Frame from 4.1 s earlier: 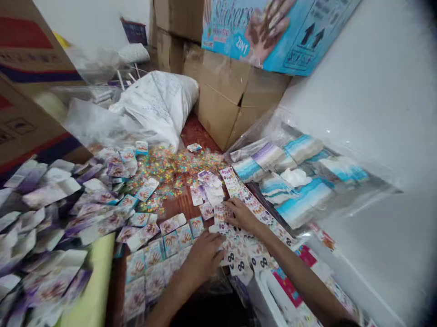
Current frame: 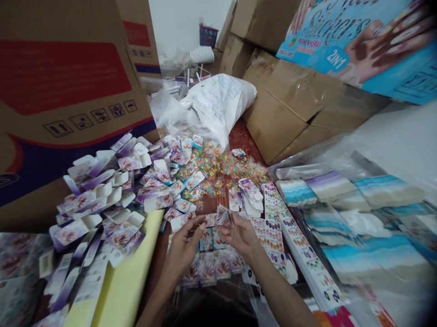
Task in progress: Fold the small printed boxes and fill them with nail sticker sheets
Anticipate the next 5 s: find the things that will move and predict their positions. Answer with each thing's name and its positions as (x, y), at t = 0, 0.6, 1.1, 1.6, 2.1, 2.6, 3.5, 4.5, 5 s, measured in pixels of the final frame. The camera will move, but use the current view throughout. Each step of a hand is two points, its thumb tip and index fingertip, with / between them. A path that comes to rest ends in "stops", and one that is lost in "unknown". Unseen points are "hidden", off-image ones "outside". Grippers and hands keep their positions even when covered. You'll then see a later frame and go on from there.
nail sticker strip: (223, 216) (226, 226) (220, 225) (213, 234) (211, 234) (217, 228) (215, 230) (211, 218) (224, 189)
left hand: (205, 226)/(205, 218) (206, 226)/(208, 218) (201, 224)/(202, 213) (205, 227)/(206, 227) (198, 218)/(202, 228) (210, 226)/(208, 223) (212, 227)/(210, 230) (207, 220)/(207, 216) (194, 224)/(197, 214)
right hand: (232, 216)/(221, 214) (236, 226)/(217, 212) (230, 233)/(213, 214) (215, 243)/(210, 214) (214, 241)/(209, 214) (225, 228)/(212, 216) (217, 227)/(215, 227) (207, 226)/(205, 213) (228, 192)/(222, 187)

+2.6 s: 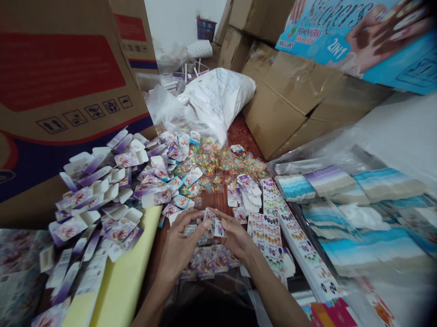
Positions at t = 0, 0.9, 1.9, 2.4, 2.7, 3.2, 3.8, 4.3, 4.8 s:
nail sticker strip: (214, 223) (212, 224) (208, 213) (222, 185) (233, 187) (221, 189) (233, 207) (230, 206) (218, 207)
small blue printed box: (193, 176) (193, 176) (193, 176) (193, 176) (193, 176) (193, 176) (192, 176) (182, 173) (187, 226)
small clear packet of colorful candy: hidden hidden hidden hidden hidden hidden (229, 211) (226, 209) (214, 212)
left hand: (206, 221)/(204, 218) (208, 221)/(206, 225) (203, 215)/(204, 211) (192, 220)/(195, 209) (196, 219)/(200, 210) (195, 217)/(199, 209) (188, 191)/(191, 180) (186, 178)/(186, 171) (186, 226)/(185, 213)
right hand: (221, 222)/(209, 211) (213, 222)/(211, 222) (203, 221)/(201, 208) (226, 188)/(220, 183) (236, 193)/(229, 187) (225, 195)/(219, 194) (232, 208)/(231, 212) (231, 207)/(227, 209) (219, 208)/(218, 209)

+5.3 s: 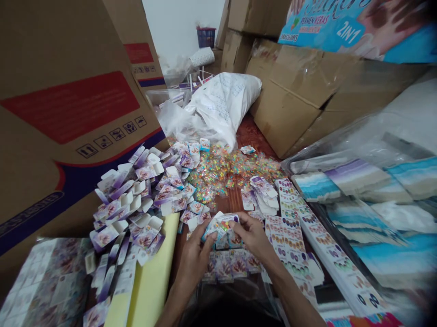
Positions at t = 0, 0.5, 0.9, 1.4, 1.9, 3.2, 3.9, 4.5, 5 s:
small blue printed box: (214, 232) (216, 225) (217, 230) (221, 234) (222, 226) (223, 231) (215, 236) (224, 236) (223, 237)
nail sticker strip: hidden hidden hidden hidden hidden (285, 246) (285, 246) (285, 246) (298, 244)
left hand: (213, 233)/(212, 218) (211, 232)/(211, 214) (213, 235)/(215, 218) (215, 239)/(219, 222) (218, 235)/(219, 215) (222, 240)/(220, 221) (217, 245)/(212, 224) (236, 243)/(238, 234) (239, 243)/(241, 232)
right hand: (230, 223)/(226, 224) (225, 222)/(220, 220) (226, 233)/(223, 223) (226, 229)/(227, 238) (230, 233)/(219, 222) (227, 226)/(222, 223) (221, 242)/(212, 229) (250, 223)/(244, 223) (294, 223)/(290, 222)

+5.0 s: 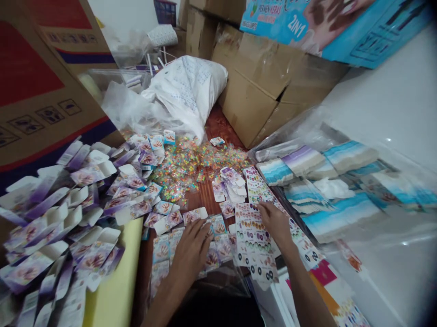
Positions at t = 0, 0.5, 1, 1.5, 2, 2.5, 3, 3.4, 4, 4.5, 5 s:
nail sticker strip: (260, 227) (276, 218) (270, 226) (276, 227) (223, 247) (194, 231) (191, 189) (215, 185) (207, 178) (210, 181) (213, 185)
left hand: (210, 237)/(211, 225) (247, 234)/(246, 220) (239, 221)/(244, 235) (214, 217)/(230, 236) (228, 260)/(229, 241) (212, 234)/(215, 230) (184, 221)/(184, 220) (189, 225)/(192, 223) (191, 229)/(195, 224) (190, 228)/(194, 223) (143, 219)/(147, 212)
right hand: (258, 207)/(255, 207) (274, 208)/(271, 210) (245, 251)/(244, 219) (252, 244)/(247, 237) (221, 222)/(215, 215) (214, 229)/(203, 218) (200, 190)/(195, 188) (222, 187)/(219, 183) (218, 184)/(213, 181) (213, 184)/(209, 186) (220, 182)/(220, 181)

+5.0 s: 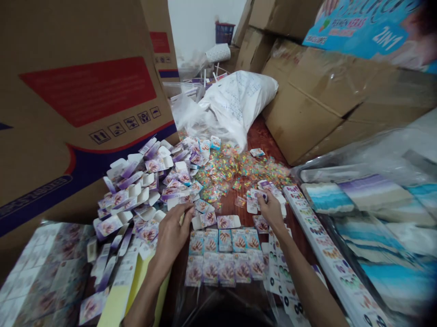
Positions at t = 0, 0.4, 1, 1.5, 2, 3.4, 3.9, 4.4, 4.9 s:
nail sticker strip: (260, 196) (250, 192) (255, 192) (254, 212) (253, 209) hidden hidden hidden hidden
small blue printed box: (201, 206) (201, 206) (208, 209) (212, 209) (224, 203) (236, 223) (233, 228) (232, 228) (228, 228)
left hand: (192, 211)/(195, 206) (214, 223)/(218, 219) (201, 207)/(208, 203) (208, 208)/(211, 206) (215, 209)/(220, 195) (234, 233)/(231, 213) (232, 237)/(232, 218) (228, 237)/(231, 220) (226, 239)/(226, 219)
right hand: (260, 194)/(258, 193) (250, 198)/(249, 195) (257, 195)/(253, 190) (253, 212)/(250, 205) (254, 209)/(252, 201) (248, 238)/(245, 224) (242, 231)/(238, 225) (237, 226)/(233, 223) (233, 239)/(229, 222)

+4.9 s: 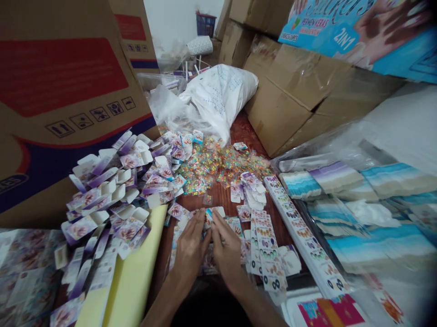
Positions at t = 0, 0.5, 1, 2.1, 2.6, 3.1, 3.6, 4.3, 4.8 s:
small blue printed box: (209, 218) (204, 209) (210, 215) (228, 228) (228, 228) (228, 228) hidden hidden hidden
nail sticker strip: hidden (281, 203) (281, 203) (286, 203) (292, 203) (307, 206) (275, 213) (238, 228) (244, 232)
left hand: (208, 229)/(207, 209) (206, 218)/(203, 200) (198, 239)/(199, 228) (221, 239)/(225, 230) (258, 244)/(263, 239) (287, 233)/(283, 221) (265, 227)/(269, 225) (235, 210)/(243, 211) (240, 240)/(240, 228)
right hand: (215, 227)/(210, 212) (211, 213)/(203, 206) (212, 206)/(207, 206) (296, 228)/(300, 222) (302, 224)/(305, 215) (306, 224)/(316, 207) (265, 227)/(273, 198) (237, 267)/(230, 264) (243, 226)/(241, 221)

